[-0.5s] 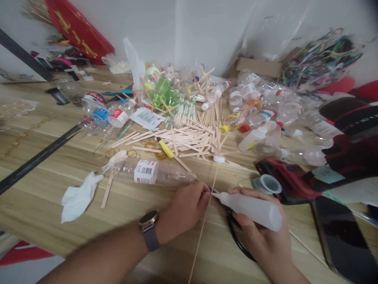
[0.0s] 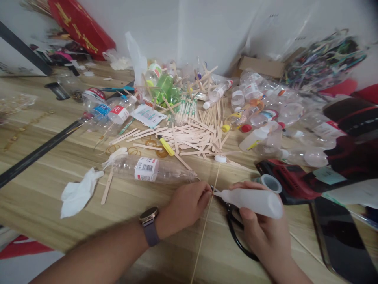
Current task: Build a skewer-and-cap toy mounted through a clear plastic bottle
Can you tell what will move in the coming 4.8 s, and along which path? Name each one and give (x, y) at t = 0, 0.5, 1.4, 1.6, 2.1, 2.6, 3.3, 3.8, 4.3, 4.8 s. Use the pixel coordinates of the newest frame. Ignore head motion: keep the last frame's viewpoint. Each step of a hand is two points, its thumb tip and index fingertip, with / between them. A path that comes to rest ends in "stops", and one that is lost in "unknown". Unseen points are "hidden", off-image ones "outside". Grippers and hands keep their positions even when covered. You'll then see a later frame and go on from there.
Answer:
white squeeze glue bottle: (252, 200) (243, 192) (249, 190) (251, 196) (253, 202) (250, 202) (258, 202) (252, 199) (254, 199) (256, 201)
right hand: (240, 204)/(242, 186) (232, 200)/(228, 182) (238, 195)/(236, 180) (238, 203)/(239, 185) (238, 205)/(252, 190) (234, 203)/(249, 190) (240, 200)/(256, 191) (239, 202)/(250, 189) stops

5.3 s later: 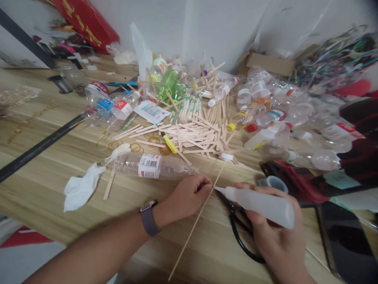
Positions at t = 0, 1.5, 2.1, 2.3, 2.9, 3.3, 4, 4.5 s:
wooden skewer with white cap and cross stick: (209, 196) (210, 195) (210, 196) (210, 196) (210, 196) (207, 194) (207, 189) (212, 188)
right hand: (242, 206)/(256, 193) (243, 206)/(257, 193) (241, 206)/(256, 194) (241, 205)/(257, 192) (241, 205)/(254, 192) (239, 204)/(251, 191) (246, 205)/(258, 191) (247, 212)/(263, 194)

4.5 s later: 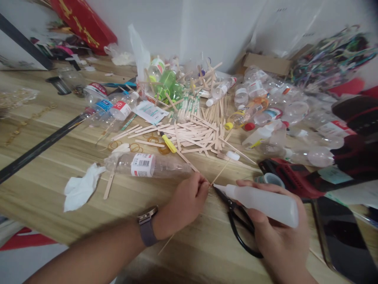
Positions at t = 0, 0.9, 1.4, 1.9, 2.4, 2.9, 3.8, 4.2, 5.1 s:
white squeeze glue bottle: (262, 202) (271, 229) (267, 196) (278, 197) (269, 206) (264, 213) (257, 217) (263, 218) (265, 214)
wooden skewer with white cap and cross stick: (210, 185) (216, 191) (216, 191) (219, 196) stops
left hand: (207, 183)/(207, 189) (212, 189)/(212, 194) (212, 188)/(213, 194) (214, 193)/(215, 200) (212, 190)/(212, 197) (213, 193)/(213, 198) stops
right hand: (244, 207)/(259, 190) (243, 232)/(257, 210) (284, 198)/(259, 181) (295, 204)/(270, 182) (249, 206)/(261, 191) (241, 214)/(253, 197) (236, 220)/(244, 203) (240, 218)/(247, 202) unknown

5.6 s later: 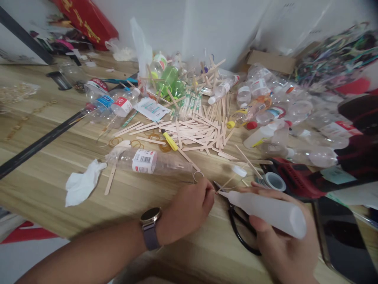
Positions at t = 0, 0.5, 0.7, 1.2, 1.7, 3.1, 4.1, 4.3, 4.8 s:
white squeeze glue bottle: (267, 211) (265, 203) (269, 203) (263, 212) (254, 225) (263, 212) (264, 204) (264, 202) (272, 197)
wooden skewer with white cap and cross stick: (217, 192) (216, 192) (215, 191) (214, 190) (213, 189) (213, 189) (214, 190) (214, 190) (210, 188)
left hand: (213, 190)/(212, 196) (212, 188)/(213, 196) (212, 187)/(212, 194) (211, 186)/(211, 194) (212, 185)/(210, 194) (210, 185)/(210, 192) (210, 186)/(211, 194) (210, 186)/(211, 193) (210, 181)/(210, 189)
right hand: (243, 208)/(252, 195) (246, 204)/(257, 190) (248, 203)/(260, 189) (237, 212)/(252, 200) (234, 223)/(241, 212) (239, 213)/(252, 198) (243, 206)/(258, 192) (245, 201)/(257, 189) (257, 196)/(264, 185)

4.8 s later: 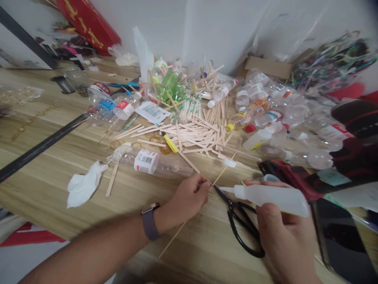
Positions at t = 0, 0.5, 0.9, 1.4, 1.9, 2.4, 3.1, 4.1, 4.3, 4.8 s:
white squeeze glue bottle: (270, 198) (263, 202) (259, 205) (260, 204) (263, 206) (266, 209) (264, 211) (255, 212) (256, 211) (257, 209)
right hand: (256, 198)/(263, 187) (249, 203)/(261, 192) (245, 207)/(259, 194) (245, 205)/(259, 193) (246, 206)/(260, 194) (245, 208)/(260, 194) (243, 210)/(259, 197) (238, 213)/(251, 200) (238, 211)/(252, 199) (240, 209)/(254, 197)

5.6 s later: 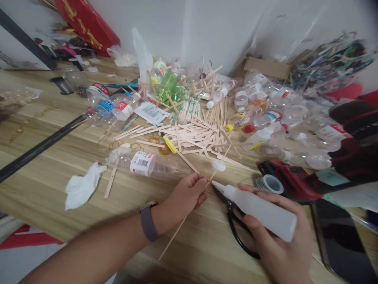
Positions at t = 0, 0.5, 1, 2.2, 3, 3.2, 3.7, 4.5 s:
white squeeze glue bottle: (260, 211) (263, 210) (265, 201) (269, 199) (267, 201) (266, 201) (255, 204) (263, 207)
wooden skewer with white cap and cross stick: (206, 187) (209, 187) (211, 189) (218, 190) (220, 196) (221, 198) (222, 202) (222, 202)
left hand: (209, 177)/(207, 187) (206, 181)/(206, 187) (206, 185)/(206, 189) (212, 195)/(209, 200) (214, 200)/(212, 208) (215, 202)/(212, 210) (213, 206)/(213, 214) (212, 206)/(213, 213)
right hand: (239, 209)/(253, 198) (243, 210)/(260, 197) (258, 203)/(258, 189) (257, 195)/(262, 187) (254, 199)/(259, 190) (251, 200)/(256, 191) (238, 206)/(243, 193) (244, 207)/(249, 194)

